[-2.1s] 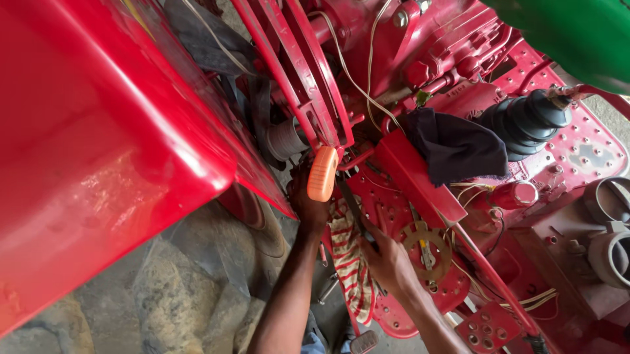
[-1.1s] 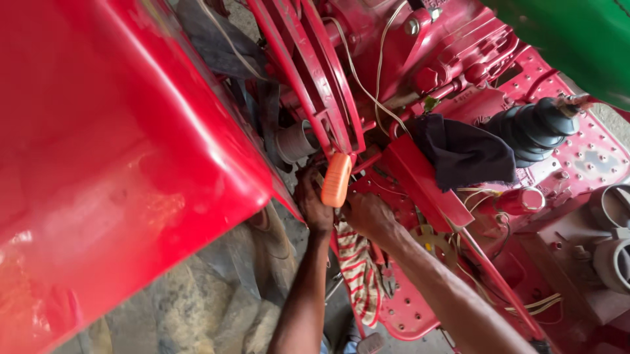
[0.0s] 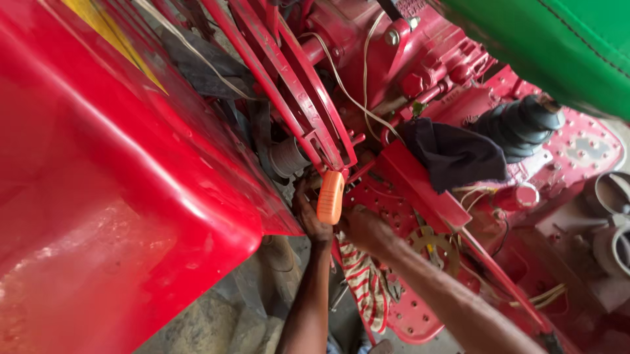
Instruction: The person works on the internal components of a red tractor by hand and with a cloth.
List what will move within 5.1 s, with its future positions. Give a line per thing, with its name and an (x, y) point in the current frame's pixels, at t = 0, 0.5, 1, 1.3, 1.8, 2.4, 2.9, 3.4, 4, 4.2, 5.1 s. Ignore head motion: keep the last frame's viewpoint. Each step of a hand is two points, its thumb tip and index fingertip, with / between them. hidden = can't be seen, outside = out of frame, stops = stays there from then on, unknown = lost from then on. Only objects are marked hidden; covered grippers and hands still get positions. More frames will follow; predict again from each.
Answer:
flat metal file: hidden (343, 216) (350, 224) (352, 219) (339, 213) (347, 219) (361, 229) (363, 223) hidden hidden (340, 210)
left hand: (325, 195)/(306, 179) (319, 183)/(311, 171) (331, 190)/(325, 183) (334, 191)/(321, 185) (325, 196)/(309, 188) (332, 193)/(315, 185) (340, 191)/(324, 184) (334, 192)/(322, 179) (322, 189)/(310, 174) (323, 189)/(309, 174) (333, 193)/(317, 181)
right hand: (339, 229)/(341, 227) (343, 223)/(339, 209) (351, 233)/(346, 209) (353, 228)/(350, 207) (339, 219)/(335, 199) (345, 223)/(340, 204) (367, 252)/(367, 229) (376, 256)/(376, 240) (339, 228)/(340, 222) (335, 224)/(338, 223) (339, 218)/(331, 208)

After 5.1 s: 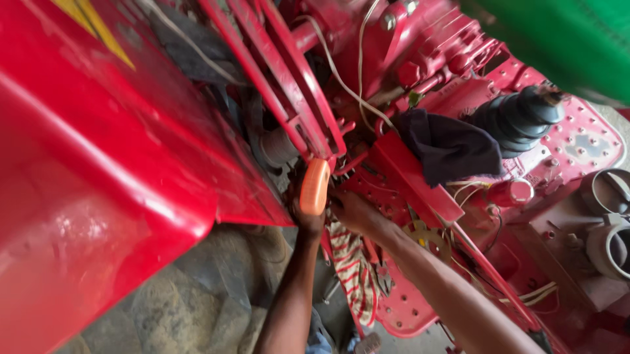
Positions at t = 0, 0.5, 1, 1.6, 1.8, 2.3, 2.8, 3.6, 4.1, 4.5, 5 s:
flat metal file: (333, 200) (331, 201) (329, 203) (345, 221) (357, 227) (349, 216) (336, 206) (339, 202) (337, 204) (361, 233) (342, 207)
left hand: (325, 183)/(309, 171) (312, 190)/(301, 179) (315, 194)/(305, 184) (326, 186)/(313, 175) (326, 180)/(312, 167) (319, 180)/(311, 170) (316, 182)/(305, 173) (324, 183)/(305, 171) (322, 184)/(306, 171) (323, 182)/(312, 170) (318, 182)/(307, 173)
right hand: (332, 208)/(324, 197) (324, 201)/(315, 188) (322, 203)/(314, 189) (353, 241)/(346, 218) (360, 254)/(360, 231) (357, 245)/(355, 215) (329, 213)/(327, 192) (341, 212)/(334, 200) (336, 209)/(330, 201) (368, 242)/(361, 224) (343, 216)/(341, 198)

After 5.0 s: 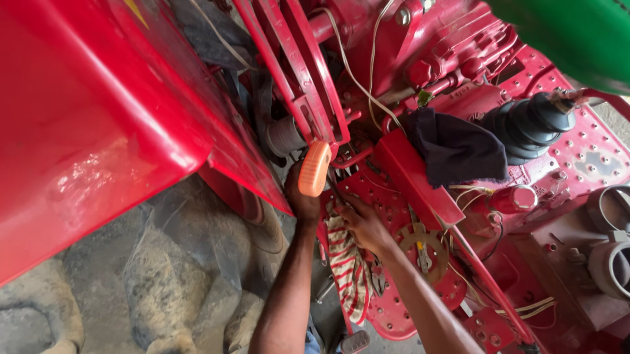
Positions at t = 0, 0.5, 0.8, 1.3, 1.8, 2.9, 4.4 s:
flat metal file: (339, 197) (336, 194) (335, 200) (336, 204) (341, 205) hidden (305, 180)
left hand: (316, 170)/(306, 160) (318, 171)/(305, 162) (309, 171)/(302, 162) (309, 171)/(304, 162) (318, 172)/(308, 159) (290, 180)/(287, 169) (281, 177)/(282, 166)
right hand: (339, 206)/(338, 188) (336, 205)/(334, 189) (334, 201)/(330, 188) (341, 211)/(337, 198) (348, 231)/(351, 207) (323, 202)/(320, 196) (316, 200)/(309, 187)

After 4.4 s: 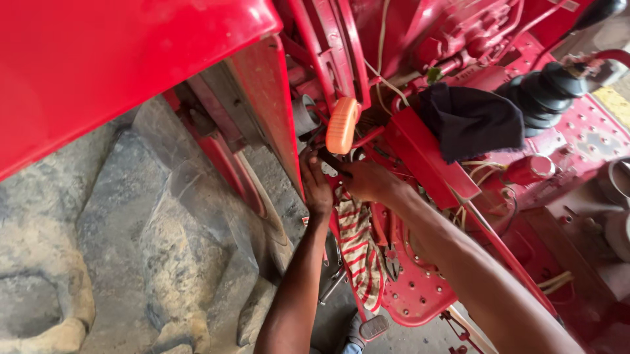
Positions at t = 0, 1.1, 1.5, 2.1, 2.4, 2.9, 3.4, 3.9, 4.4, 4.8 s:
flat metal file: (334, 163) (348, 183) (347, 184) (348, 185) (358, 193) (373, 205) (349, 182) (346, 169) (362, 193) (378, 218)
left hand: (312, 158)/(311, 147) (317, 160)/(314, 150) (321, 159)/(315, 150) (319, 163)/(314, 154) (322, 164)/(320, 152) (324, 161)/(325, 154) (318, 153)/(314, 147) (322, 153)/(316, 144) (315, 153)/(314, 144) (329, 162)/(326, 150)
right hand: (346, 183)/(337, 170) (358, 200)/(348, 184) (349, 195)/(345, 179) (350, 190)/(343, 180) (370, 214)/(363, 206) (384, 231)/(382, 209) (353, 196)/(349, 174) (351, 180)/(345, 169) (350, 174)/(342, 172) (388, 218)/(377, 204)

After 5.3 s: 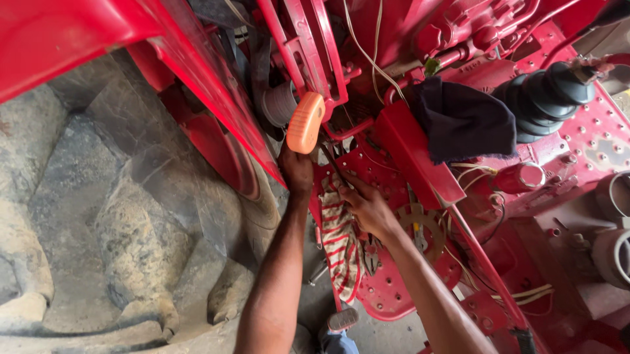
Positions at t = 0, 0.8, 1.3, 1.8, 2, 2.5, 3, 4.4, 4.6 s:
flat metal file: (336, 169) (325, 172) (341, 183) (339, 185) (334, 177) (323, 179) (329, 187) (323, 175) (327, 172)
left hand: (303, 139)/(298, 132) (306, 140)/(299, 130) (319, 144)/(313, 132) (320, 144)/(314, 134) (309, 149)/(307, 141) (298, 152)/(295, 141) (299, 154)/(294, 142) (299, 147)/(295, 139) (302, 148)/(296, 136)
right hand: (342, 189)/(342, 171) (325, 178)/(321, 152) (349, 208)/(346, 189) (346, 210)/(349, 190) (337, 201)/(340, 181) (327, 196)/(325, 174) (320, 191)/(318, 168) (326, 194)/(328, 174) (328, 184)/(325, 166)

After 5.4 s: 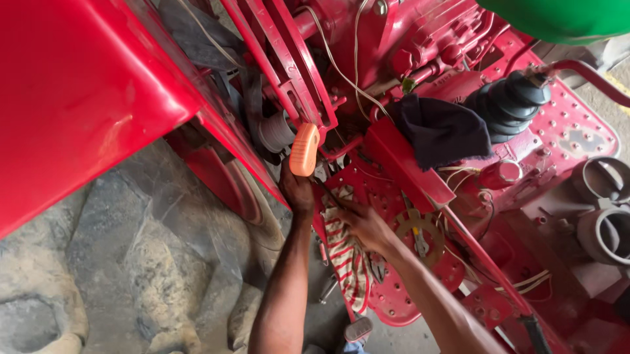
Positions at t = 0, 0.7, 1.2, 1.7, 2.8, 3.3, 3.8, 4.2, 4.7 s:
flat metal file: (329, 194) (336, 200) (360, 243) outside outside stops
red and white striped cloth: (345, 252) (345, 252) (345, 252) (332, 317) outside outside outside outside outside
left hand: (300, 167)/(292, 157) (312, 167)/(307, 163) (325, 181)/(318, 172) (304, 276)/(309, 264) outside outside outside outside outside
right hand: (339, 213)/(335, 200) (343, 223)/(343, 202) (371, 287)/(375, 258) outside outside outside outside outside outside

